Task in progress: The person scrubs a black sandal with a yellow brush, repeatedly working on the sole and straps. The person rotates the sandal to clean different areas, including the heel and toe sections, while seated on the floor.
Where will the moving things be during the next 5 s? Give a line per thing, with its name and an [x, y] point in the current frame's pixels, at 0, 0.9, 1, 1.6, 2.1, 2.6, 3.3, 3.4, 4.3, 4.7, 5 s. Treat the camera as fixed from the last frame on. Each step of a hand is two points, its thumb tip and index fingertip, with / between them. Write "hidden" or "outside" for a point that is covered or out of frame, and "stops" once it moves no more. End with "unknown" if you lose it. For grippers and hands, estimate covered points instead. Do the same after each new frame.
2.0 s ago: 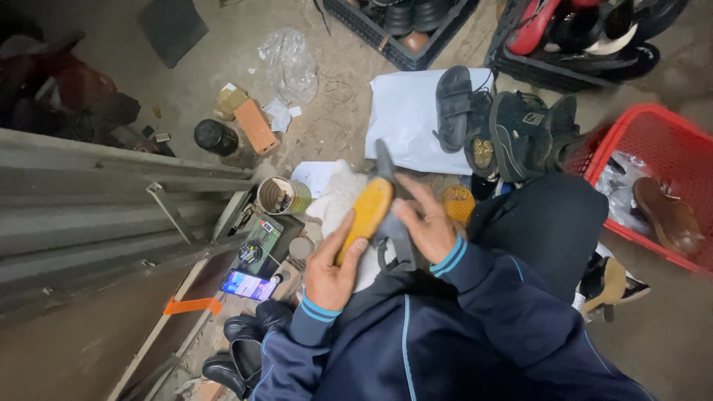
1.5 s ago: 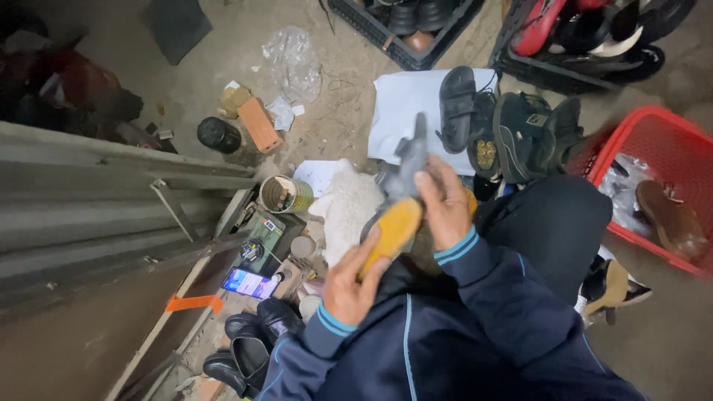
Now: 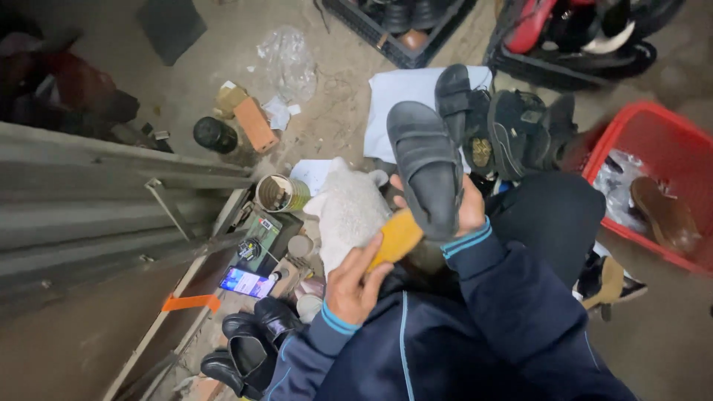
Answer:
yellow shoe brush: [394, 239] [373, 224] [382, 227] [342, 212] [346, 223] [298, 215] [337, 222] [331, 219] [324, 221] [340, 229] [353, 221]
black strapped sandal: [426, 169] [401, 198] [403, 194] [396, 225] [393, 226] [376, 248] [375, 230] [376, 228] [367, 218] [357, 204] [350, 200]
left hand: [387, 265]/[378, 236] [369, 250]/[357, 223] [376, 254]/[365, 228] [344, 240]/[327, 214] [347, 248]/[331, 226] [295, 246]/[286, 223] [332, 243]/[326, 213] [325, 241]/[319, 212] [320, 245]/[304, 224] [337, 253]/[327, 228] [344, 248]/[335, 225]
right hand: [455, 163]/[413, 161] [428, 166]/[404, 193] [426, 168]/[404, 195] [422, 204]/[389, 220] [421, 212]/[384, 212] [399, 239]/[371, 210] [375, 253]/[374, 201] [373, 251]/[375, 199] [371, 235]/[376, 183] [371, 230]/[369, 185] [367, 227]/[370, 190]

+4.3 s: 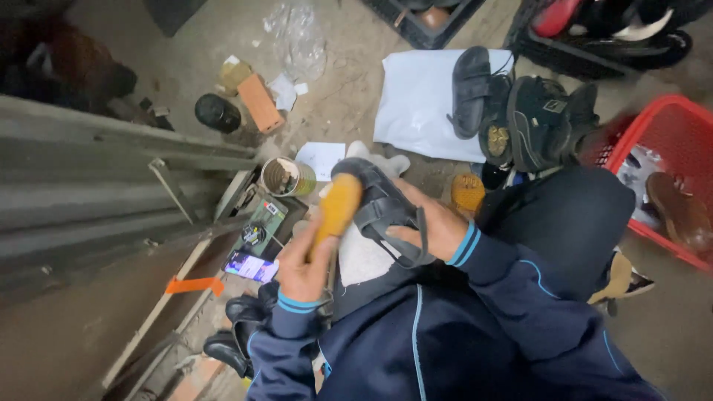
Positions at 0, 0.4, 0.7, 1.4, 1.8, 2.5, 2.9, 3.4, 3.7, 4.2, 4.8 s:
yellow shoe brush: [336, 212] [354, 220] [368, 212] [355, 217] [346, 195] [342, 213] [293, 220] [332, 185] [353, 189] [344, 181] [322, 184]
black strapped sandal: [381, 209] [371, 194] [364, 190] [385, 188] [377, 196] [382, 201] [383, 205] [387, 205] [392, 209] [386, 208] [384, 204]
left hand: [332, 236]/[316, 213] [350, 245]/[341, 219] [357, 240]/[349, 216] [350, 244]/[340, 220] [347, 231]/[333, 206] [338, 241]/[325, 215] [294, 252]/[277, 228] [326, 214]/[317, 188] [348, 214]/[342, 190] [339, 208]/[332, 189] [318, 212]/[308, 189]
right hand: [386, 227]/[391, 173] [386, 222]/[385, 175] [381, 219]/[385, 180] [390, 202]/[399, 170] [386, 188]/[378, 171] [386, 208]/[382, 189] [391, 215]/[383, 187] [399, 216]/[400, 180] [396, 218]/[405, 184] [394, 221]/[405, 186] [394, 222]/[409, 174]

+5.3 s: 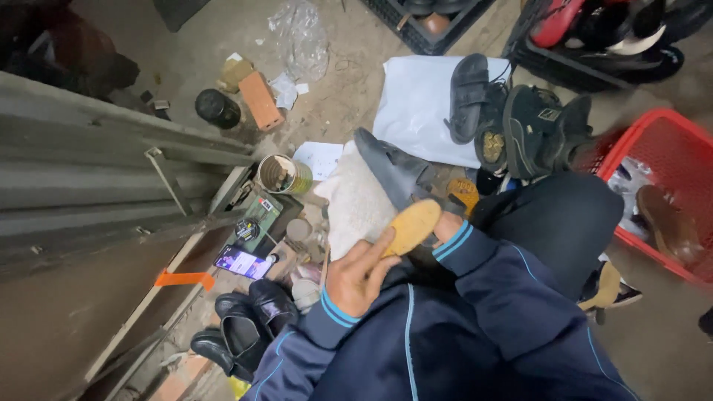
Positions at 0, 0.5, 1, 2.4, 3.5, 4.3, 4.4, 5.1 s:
yellow shoe brush: [409, 229] [367, 178] [416, 212] [310, 176] [329, 184] [328, 226] [331, 225] [306, 159]
black strapped sandal: [403, 182] [408, 187] [426, 171] [395, 197] [394, 193] [379, 211] [380, 210] [387, 192]
left hand: [395, 259]/[392, 239] [361, 207]/[356, 188] [400, 237]/[398, 227] [310, 200]/[300, 182] [322, 209]/[315, 190] [322, 254]/[313, 230] [328, 255]/[315, 231] [312, 190]/[306, 174]
right hand: [398, 192]/[412, 181] [402, 191]/[413, 176] [403, 186]/[414, 169] [428, 221]/[432, 200] [432, 212]/[433, 192] [404, 248]/[419, 189] [405, 247]/[416, 196] [408, 220]/[421, 169]

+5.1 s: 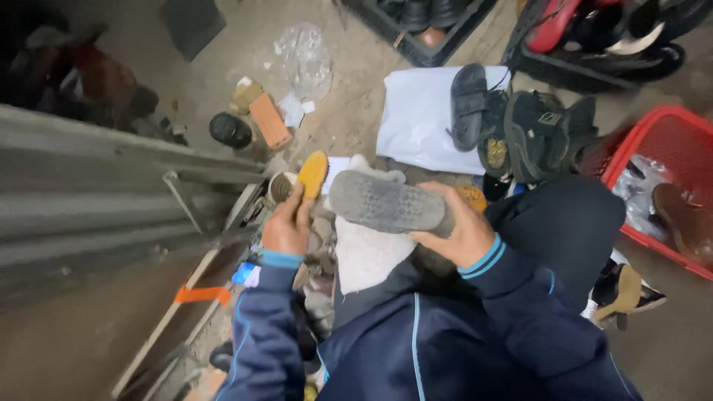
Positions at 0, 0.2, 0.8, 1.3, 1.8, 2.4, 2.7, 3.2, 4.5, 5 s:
yellow shoe brush: [311, 178] [407, 206] [395, 158] [357, 181] [484, 143] [340, 196] [316, 236] [334, 243] [333, 206] [330, 214]
black strapped sandal: [389, 206] [383, 175] [432, 160] [437, 155] [429, 149] [446, 195] [393, 234] [363, 224] [383, 225] [381, 227]
left hand: [318, 207]/[312, 193] [391, 238]/[388, 214] [383, 187]/[378, 163] [347, 207]/[342, 187] [462, 183]/[467, 149] [344, 232]/[332, 216] [322, 264]/[306, 248] [353, 264]/[340, 271] [327, 226]/[323, 211] [322, 232]/[322, 211]
right hand: [410, 232]/[421, 182] [396, 202]/[409, 160] [431, 181]/[457, 133] [446, 147]/[470, 146] [454, 146]/[460, 139] [465, 152]/[473, 179] [381, 180]/[417, 185] [355, 268]/[362, 211] [400, 261]/[392, 204] [404, 263]/[383, 215]

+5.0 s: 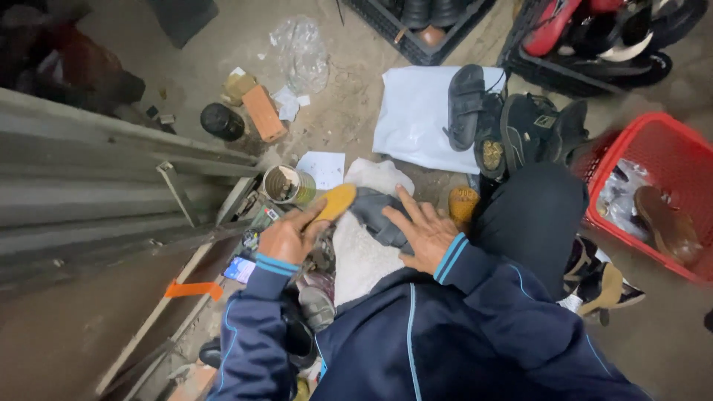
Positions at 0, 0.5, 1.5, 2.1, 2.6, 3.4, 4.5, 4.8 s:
yellow shoe brush: [332, 206] [360, 236] [357, 217] [326, 223] [346, 218] [324, 224] [336, 238] [327, 227]
black strapped sandal: [382, 219] [376, 222] [380, 226] [377, 214] [373, 217] [374, 202] [379, 221] [378, 235]
left hand: [324, 224]/[323, 202] [353, 255]/[355, 234] [350, 240]/[347, 233] [314, 245]/[314, 224] [343, 233]/[352, 211] [308, 252]/[307, 223] [323, 263]/[326, 239] [315, 250]/[318, 227]
right hand: [405, 255]/[385, 208] [400, 265]/[383, 209] [398, 266]/[389, 205] [408, 241]/[387, 182] [406, 237]/[376, 184] [418, 177]/[412, 147] [421, 192]/[425, 181] [411, 250]/[407, 239]

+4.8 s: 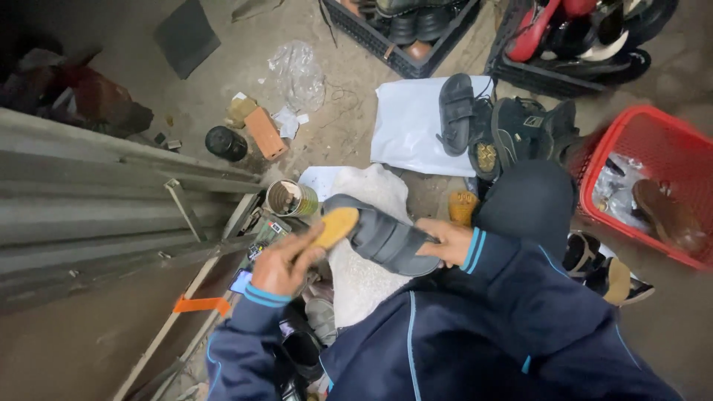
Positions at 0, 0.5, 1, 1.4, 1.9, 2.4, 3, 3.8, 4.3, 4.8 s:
yellow shoe brush: [332, 229] [359, 241] [346, 247] [354, 244] [343, 237] [345, 218] [343, 208] [341, 248] [335, 255] [360, 230]
black strapped sandal: [382, 236] [372, 178] [371, 185] [371, 187] [392, 210] [397, 209] [397, 208] [376, 219] [371, 222] [370, 226]
left hand: [321, 252]/[323, 229] [351, 269]/[346, 243] [341, 274]/[334, 249] [347, 274]/[341, 246] [347, 260]/[336, 238] [349, 235]/[337, 216] [349, 231]/[335, 210] [346, 278]/[332, 253] [339, 284]/[322, 259] [364, 251]/[353, 227]
right hand: [415, 250]/[411, 241] [388, 213]/[396, 203] [393, 164]/[392, 178] [376, 178]/[401, 188] [395, 220]/[401, 208] [399, 216]/[409, 208] [401, 216]/[411, 208] [407, 266]/[426, 270] [366, 216]/[371, 212] [367, 195]/[366, 200]

